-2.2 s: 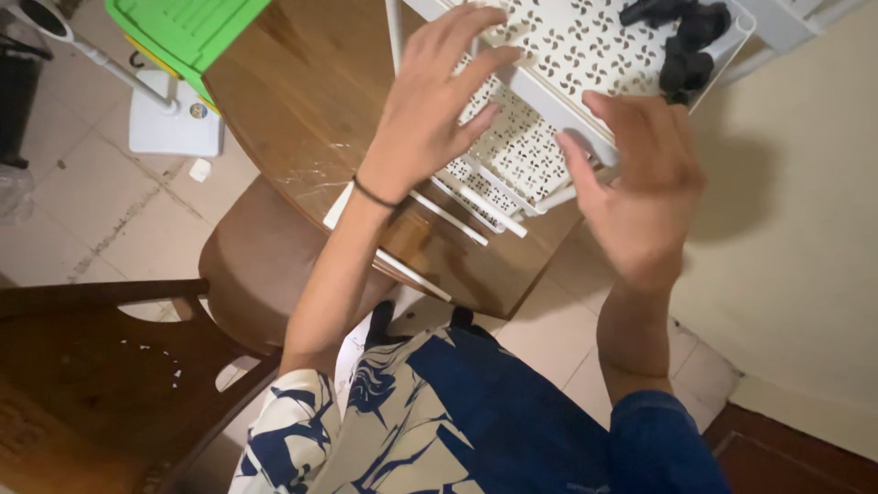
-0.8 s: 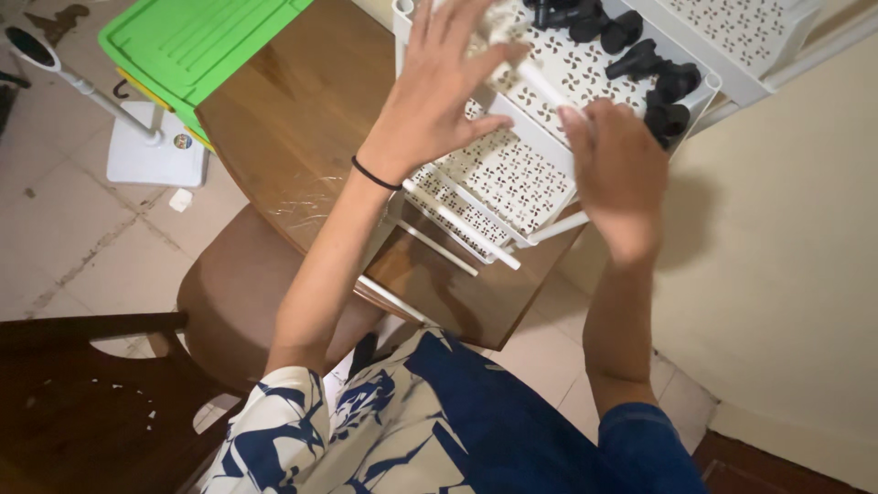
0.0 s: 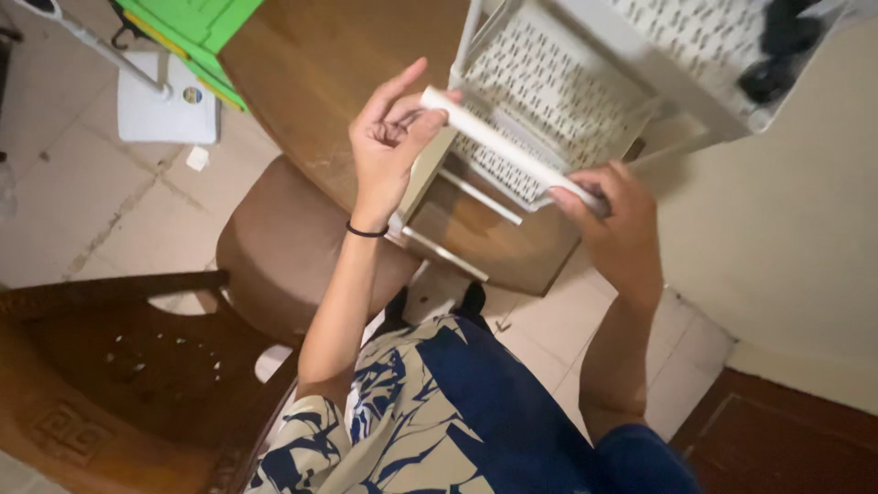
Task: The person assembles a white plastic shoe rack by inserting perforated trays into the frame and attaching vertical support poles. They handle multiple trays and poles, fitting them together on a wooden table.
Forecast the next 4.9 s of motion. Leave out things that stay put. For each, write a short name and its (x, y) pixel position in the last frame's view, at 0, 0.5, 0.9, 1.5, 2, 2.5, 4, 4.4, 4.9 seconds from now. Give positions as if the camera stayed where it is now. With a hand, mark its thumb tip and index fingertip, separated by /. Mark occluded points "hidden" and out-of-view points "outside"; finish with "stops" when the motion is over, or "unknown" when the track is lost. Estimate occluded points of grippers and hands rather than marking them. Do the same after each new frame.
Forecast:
white plastic pole: (513, 151) (479, 260) (471, 261) (465, 262) (475, 258) (483, 258) (493, 266) (492, 267) (496, 260)
white tray with attached poles: (427, 170) (427, 170) (431, 199) (434, 197) (433, 201) (438, 200) (435, 201) stops
left hand: (434, 121)/(421, 74) (402, 207)/(402, 193) (415, 185)/(409, 156) (422, 177)/(425, 151) (427, 180)/(431, 154) (429, 184)/(432, 159) (427, 191)/(444, 174) (426, 199)/(442, 179) (428, 211)/(441, 185)
right hand: (557, 192)/(573, 183) (507, 291)/(512, 280) (501, 293)/(502, 283) (489, 296)/(494, 278) (502, 285)/(503, 269) (503, 280)/(505, 262) (483, 268)/(485, 252) stops

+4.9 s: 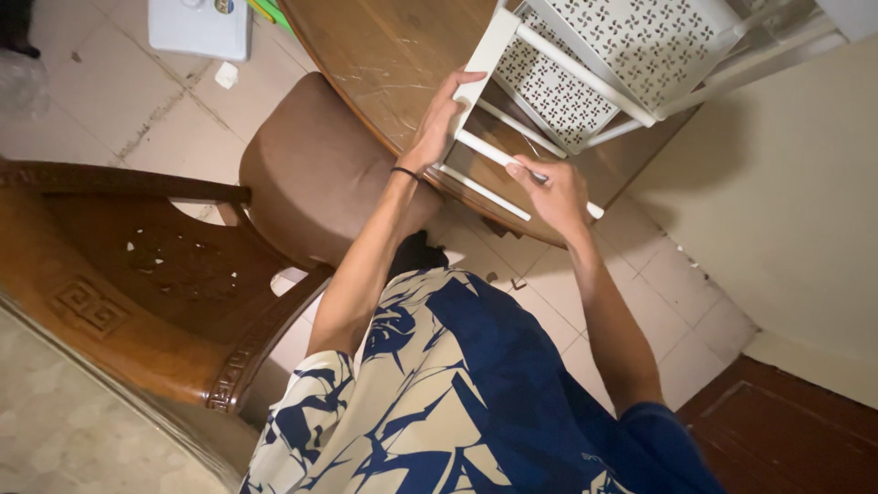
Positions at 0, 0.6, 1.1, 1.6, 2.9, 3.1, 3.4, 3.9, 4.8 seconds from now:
right hand: (511, 172)/(517, 163) (502, 171)/(508, 149) (501, 173)/(503, 148) (503, 170)/(504, 146) (498, 176)/(500, 151) (497, 173)/(499, 147) (499, 175)/(501, 156) (499, 170)/(508, 142) (499, 168)/(511, 143)

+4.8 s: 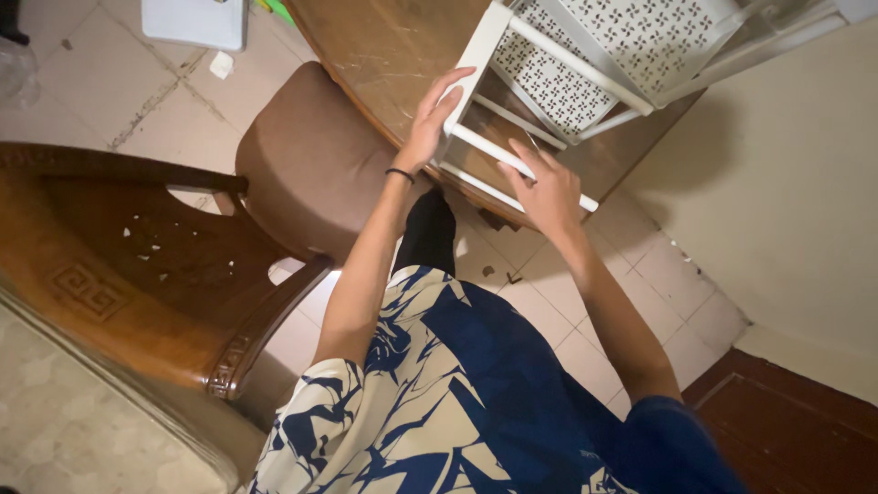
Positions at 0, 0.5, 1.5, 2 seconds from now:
left hand: (456, 92)/(471, 74) (452, 90)/(468, 71) (454, 94)/(464, 71) (499, 64)/(484, 0)
right hand: (501, 167)/(513, 142) (514, 171)/(522, 152) (513, 171)/(524, 158) (526, 185)/(532, 185)

